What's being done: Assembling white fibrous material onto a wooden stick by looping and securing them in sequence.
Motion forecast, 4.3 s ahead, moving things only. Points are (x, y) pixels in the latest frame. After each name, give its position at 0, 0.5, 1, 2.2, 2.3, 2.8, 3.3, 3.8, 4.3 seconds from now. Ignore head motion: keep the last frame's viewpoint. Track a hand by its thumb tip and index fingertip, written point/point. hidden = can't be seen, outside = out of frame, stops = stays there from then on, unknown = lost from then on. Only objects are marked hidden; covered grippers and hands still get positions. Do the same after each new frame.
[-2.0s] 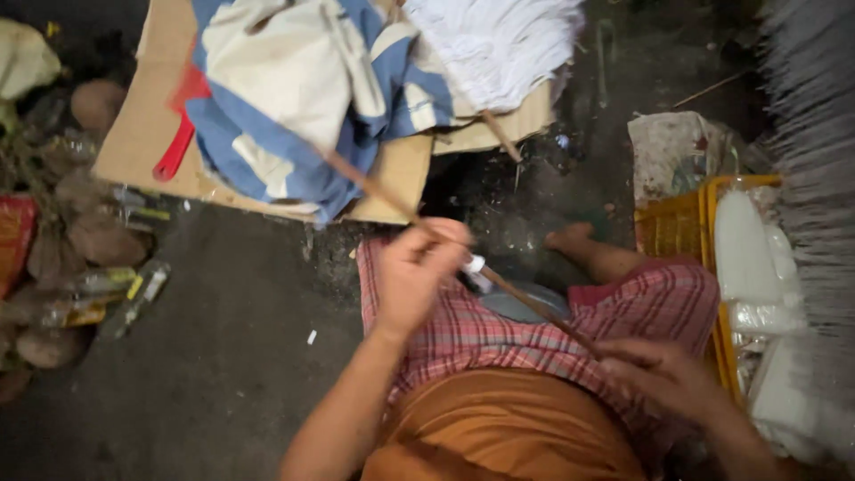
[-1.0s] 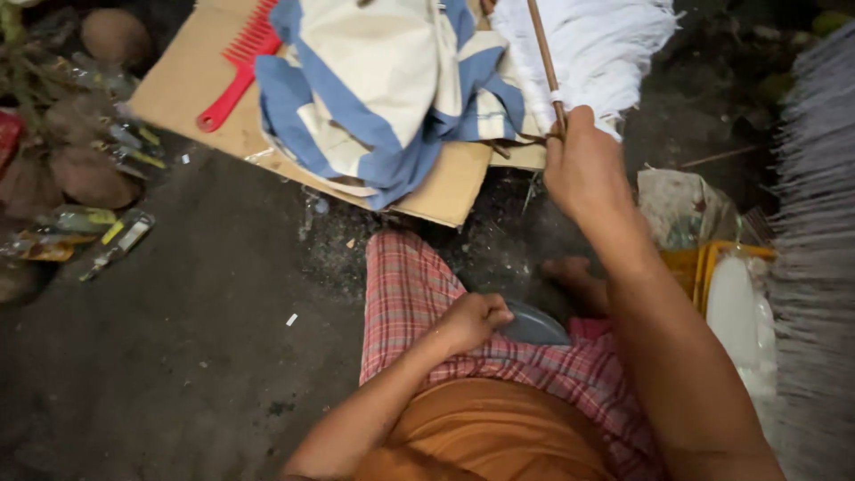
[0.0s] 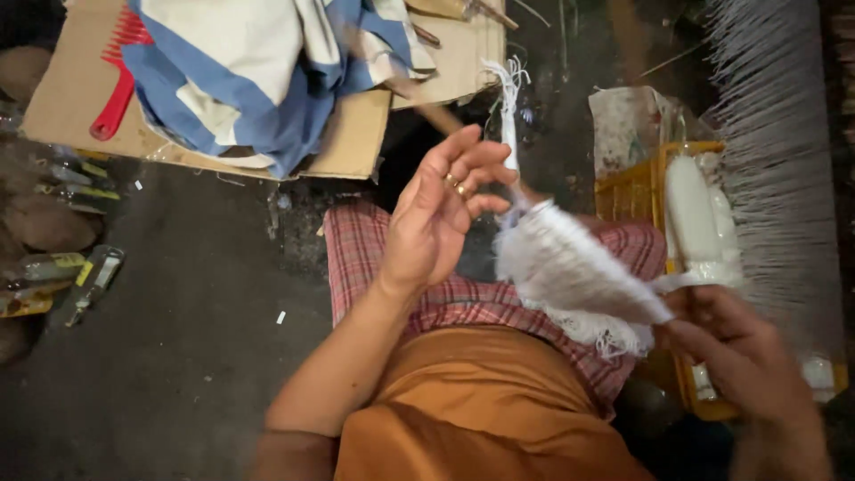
long thin wooden stick: (644, 120) (613, 150) (637, 145) (631, 148) (631, 147) (600, 122) (560, 147) (460, 255) (470, 256)
stick with thick white yarn bundle: (574, 271) (531, 247) (543, 237) (557, 264) (556, 268) (546, 298) (532, 288) (529, 319) (531, 316)
small bunch of white thread loops: (675, 282) (606, 257) (617, 249) (638, 260) (641, 265) (636, 282) (614, 292) (596, 331) (602, 334)
left hand: (434, 172)/(475, 138) (389, 187)/(422, 157) (371, 197)/(412, 165) (495, 209)/(488, 157) (480, 201)/(472, 150) (390, 218)/(313, 156) (201, 177)/(221, 175) (273, 161)/(285, 172) (279, 146)/(292, 137)
right hand: (673, 325)/(671, 303) (598, 294)/(599, 282) (607, 284)/(610, 277) (634, 305)/(633, 284) (635, 309)/(635, 286) (648, 332)/(638, 304) (623, 331)/(618, 311) (610, 353)/(591, 338) (618, 357)/(600, 338)

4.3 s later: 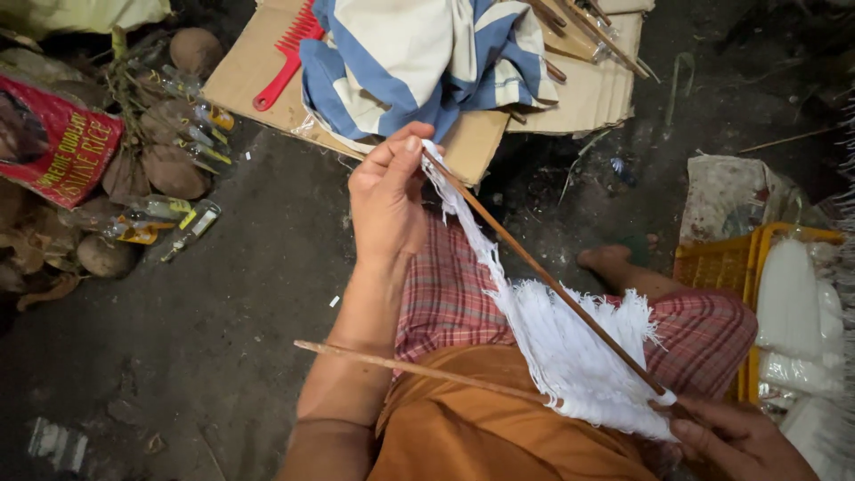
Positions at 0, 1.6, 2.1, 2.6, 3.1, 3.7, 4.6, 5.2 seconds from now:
long thin wooden stick: (550, 281) hidden outside outside (793, 209) (632, 188) (632, 195) (640, 196)
stick with thick white yarn bundle: (588, 361) hidden outside stops
small bunch of white thread loops: (664, 398) hidden outside (768, 167) (794, 227) (681, 211) (625, 205) (620, 214)
left hand: (419, 141)/(428, 136) (580, 278)/(581, 274) (549, 237)/(554, 228) (665, 210)/(649, 215) (534, 195)/(497, 199) (672, 206)/(614, 213) (668, 204)/(591, 202) (646, 201)/(581, 214)
right hand: (679, 426)/(661, 402) (696, 7)/outside (627, 20)/(617, 37) (765, 174)/(725, 163) outside (731, 235)/(745, 190) (657, 217)/(655, 206) (672, 217)/(666, 206)

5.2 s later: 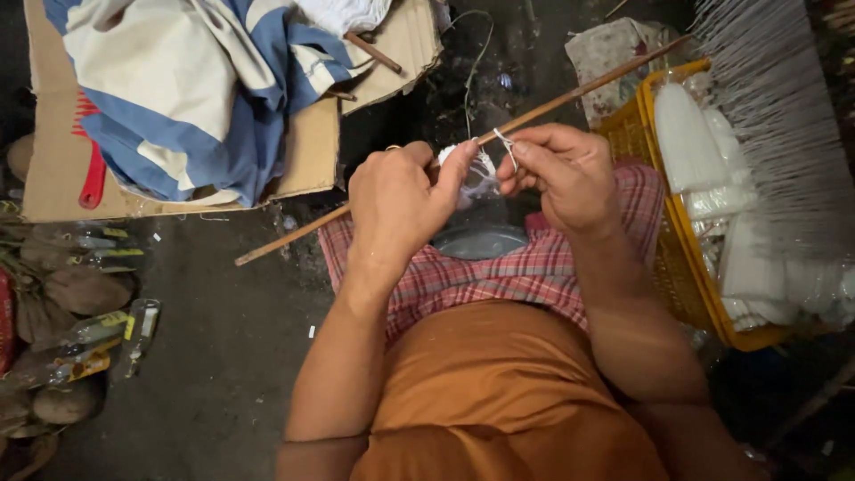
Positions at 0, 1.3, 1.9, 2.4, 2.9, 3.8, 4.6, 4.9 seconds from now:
long thin wooden stick: (468, 147) (411, 159) (432, 170) (435, 170) (437, 174) (431, 179) (419, 186) (407, 188)
small bunch of white thread loops: (468, 167) (431, 177) (447, 193) (449, 185) (442, 183) (446, 189) (446, 189) (437, 190)
left hand: (471, 152)/(429, 186) (435, 150)/(395, 191) (448, 166)/(410, 201) (447, 166)/(411, 198) (462, 170)/(416, 202) (463, 170)/(414, 202) (452, 179)/(410, 203) (446, 178)/(400, 202)
right hand: (519, 145)/(511, 135) (505, 203)/(506, 196) (464, 172)/(465, 169) (487, 166)/(484, 161) (480, 168)/(472, 168) (485, 169)/(482, 161) (499, 157)/(495, 158) (515, 152)/(507, 150)

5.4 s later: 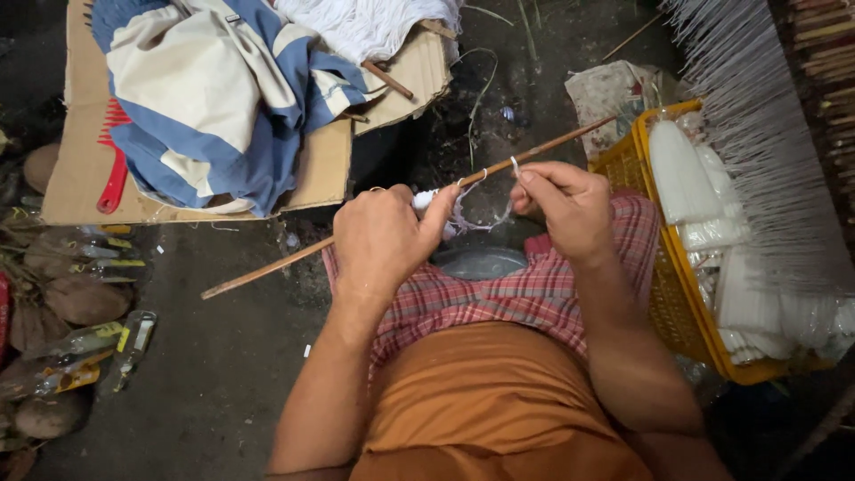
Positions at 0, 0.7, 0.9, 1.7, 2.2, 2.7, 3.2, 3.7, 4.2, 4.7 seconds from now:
long thin wooden stick: (414, 204) (432, 207) (433, 202) (367, 161) (403, 183) (444, 176) (450, 174) (453, 179) (452, 179) (445, 179)
small bunch of white thread loops: (444, 207) (450, 215) (460, 221) (408, 182) (432, 189) (448, 191) (426, 202) (441, 205) stops
left hand: (454, 195)/(406, 219) (470, 202)/(421, 226) (457, 198)/(414, 220) (408, 147)/(369, 179) (435, 169)/(401, 190) (432, 188)/(399, 218) (438, 186)/(396, 218) (432, 187)/(399, 222) stops
right hand: (525, 173)/(517, 170) (550, 193)/(543, 208) (585, 175)/(580, 181) (529, 186)/(526, 195) (459, 157)/(454, 167) (467, 170)/(466, 149) (466, 183)/(461, 180) (455, 196)/(455, 187) (475, 178)/(471, 175) (478, 175)/(475, 177)

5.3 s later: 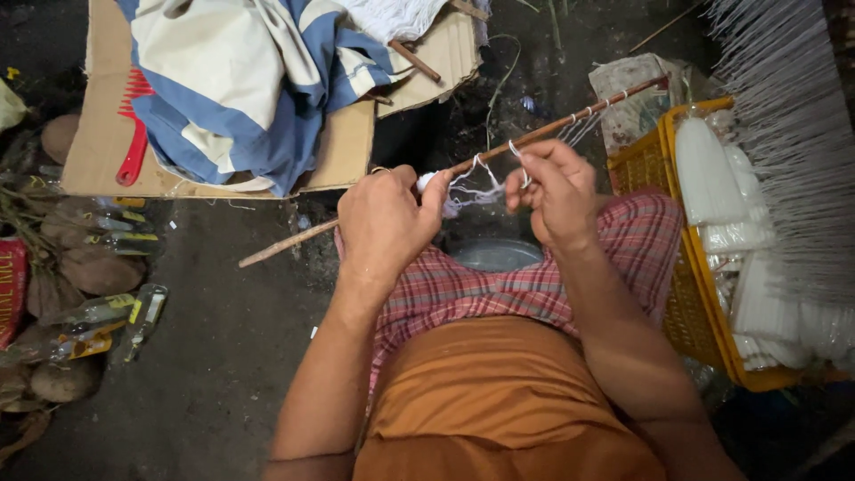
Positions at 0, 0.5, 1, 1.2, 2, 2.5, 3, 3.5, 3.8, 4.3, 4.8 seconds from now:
long thin wooden stick: (457, 168) (456, 170) (463, 176) (468, 172) (456, 144) (443, 119) (480, 139) (529, 126) (521, 123) (516, 127) (516, 130)
small bunch of white thread loops: (448, 191) (446, 196) (449, 199) (461, 205) (428, 184) (430, 161) (449, 192) (450, 176) (444, 185) stops
left hand: (450, 177)/(415, 201) (448, 179)/(413, 202) (454, 181)/(419, 203) (454, 181)/(421, 202) (431, 160)/(405, 177) (424, 130)/(421, 124) (449, 157)/(442, 158) (438, 167)/(405, 195) (445, 163)/(403, 193) stops
right hand: (529, 153)/(525, 154) (547, 143)/(539, 143) (538, 176)/(524, 183) (550, 173)/(539, 178) (548, 185)/(542, 195) (519, 181)/(516, 190) (472, 144)/(463, 147) (465, 170)/(462, 156) (477, 169)/(469, 159) (483, 157)/(473, 160) (493, 150)/(491, 143)

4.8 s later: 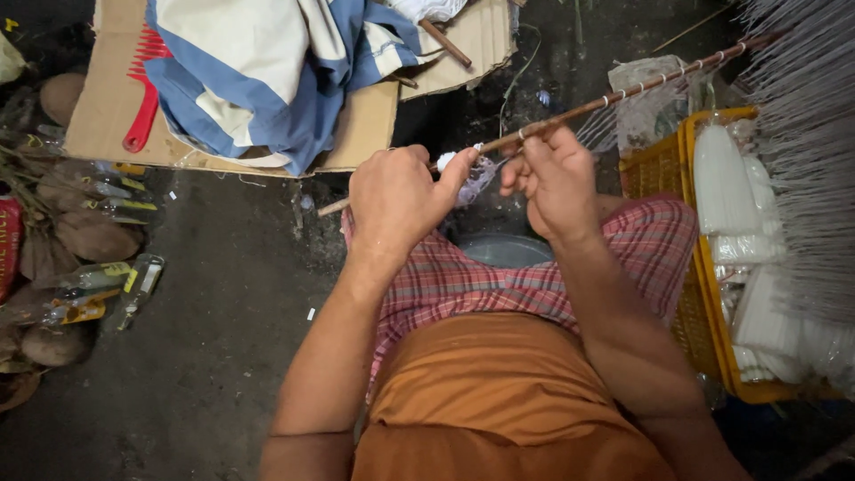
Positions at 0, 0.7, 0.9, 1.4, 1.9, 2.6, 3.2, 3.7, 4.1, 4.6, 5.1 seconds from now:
long thin wooden stick: (550, 122) (551, 128) (551, 128) (555, 134) (579, 127) (558, 84) (544, 93) (587, 94) (608, 93) stops
small bunch of white thread loops: (470, 174) (466, 181) (468, 180) (468, 182) (478, 193) (451, 174) (448, 150) (468, 173) (468, 166) (471, 179) (465, 181)
left hand: (475, 157)/(427, 182) (473, 159)/(427, 184) (475, 161)/(428, 187) (478, 165)/(429, 189) (479, 164)/(435, 189) (456, 135)/(413, 164) (457, 132)/(428, 142) (449, 148)/(424, 175) (462, 148)/(424, 181) (465, 155)/(430, 183) (464, 156)/(434, 184)
right hand: (520, 142)/(518, 134) (500, 157)/(503, 156) (510, 156)/(511, 155) (534, 168)/(522, 169) (592, 152)/(586, 155) (556, 183)/(552, 196) (503, 173)/(500, 176) (516, 117)/(514, 115) (491, 153)/(489, 149) (503, 150)/(503, 151) (492, 162)/(488, 159)

